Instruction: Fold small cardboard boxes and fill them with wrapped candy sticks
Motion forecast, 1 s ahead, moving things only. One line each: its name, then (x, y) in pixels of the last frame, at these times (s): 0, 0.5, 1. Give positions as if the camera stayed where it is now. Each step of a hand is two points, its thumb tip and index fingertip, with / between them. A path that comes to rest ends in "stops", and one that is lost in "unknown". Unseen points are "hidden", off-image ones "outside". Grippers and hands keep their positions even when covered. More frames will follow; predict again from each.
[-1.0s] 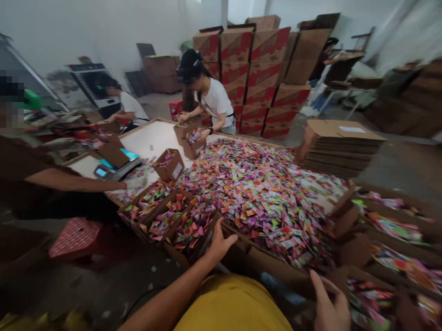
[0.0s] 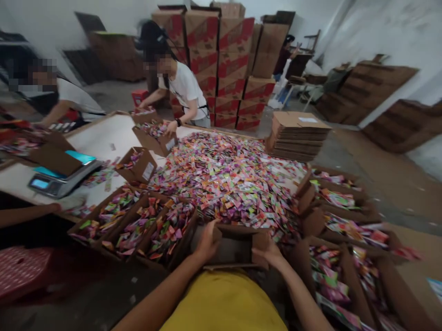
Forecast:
left hand: (218, 245)/(220, 222) (215, 240)/(221, 236) (227, 251)/(222, 236)
right hand: (254, 249)/(260, 233) (255, 263)/(256, 240) (244, 274)/(239, 269)

